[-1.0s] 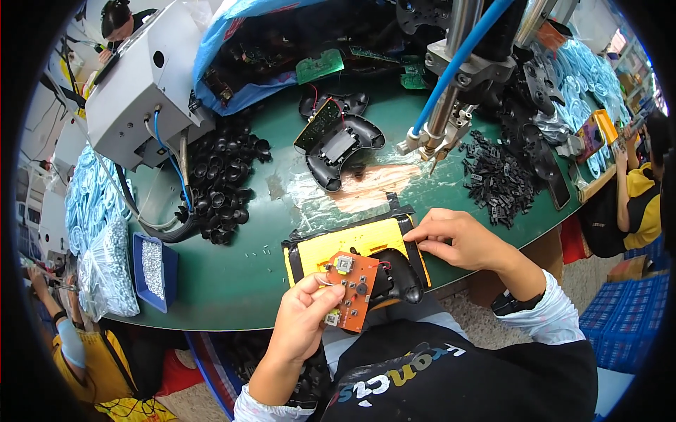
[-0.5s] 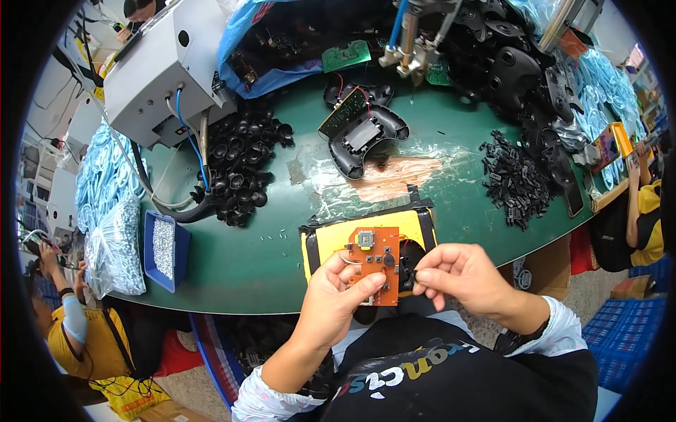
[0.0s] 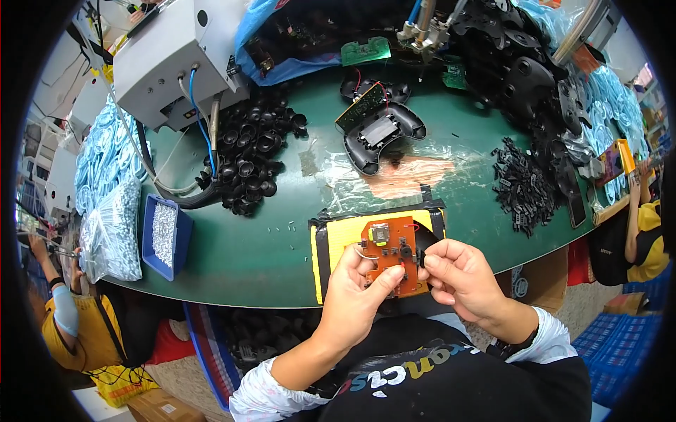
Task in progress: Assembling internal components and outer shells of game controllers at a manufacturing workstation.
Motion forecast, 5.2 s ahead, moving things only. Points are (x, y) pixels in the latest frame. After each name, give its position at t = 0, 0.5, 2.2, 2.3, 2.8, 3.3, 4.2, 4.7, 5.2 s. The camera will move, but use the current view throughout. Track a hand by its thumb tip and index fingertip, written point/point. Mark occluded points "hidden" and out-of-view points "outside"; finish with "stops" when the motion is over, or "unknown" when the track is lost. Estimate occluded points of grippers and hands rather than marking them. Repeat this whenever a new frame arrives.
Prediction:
orange circuit board: (390, 255) (396, 256) (391, 222) (391, 233) (385, 247) (382, 249) (385, 247) (391, 247) (391, 247)
left hand: (399, 268)/(388, 240) (406, 271)/(387, 240) (360, 269)/(355, 259) (361, 270)/(356, 261) (376, 303)/(375, 272) (370, 295)/(374, 270) (370, 289)/(373, 269) (278, 246)/(274, 232) (247, 213)/(239, 211)
right hand: (427, 257)/(421, 259) (425, 260)/(422, 261) (417, 215)/(412, 191) (418, 225)/(413, 203) (410, 243)/(404, 218) (412, 245)/(405, 223) (412, 246)/(404, 234) (341, 208)/(325, 199) (334, 185)/(334, 177)

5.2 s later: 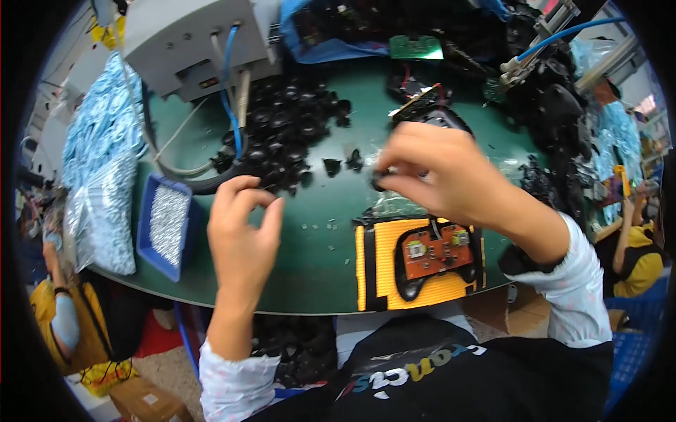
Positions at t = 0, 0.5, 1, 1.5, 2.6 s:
black thumbstick cap: (379, 180) (464, 241) (462, 242) stops
black thumbstick cap: (264, 193) (379, 257) (416, 255) stops
left hand: (278, 204)/(270, 202) (380, 268)/(384, 243) (415, 269)/(419, 246) (415, 271)/(423, 248) (411, 269)/(417, 251)
right hand: (396, 184)/(398, 176) (473, 252)/(473, 240) (468, 254)/(470, 242) (471, 255)/(470, 245) (470, 253)/(472, 250)

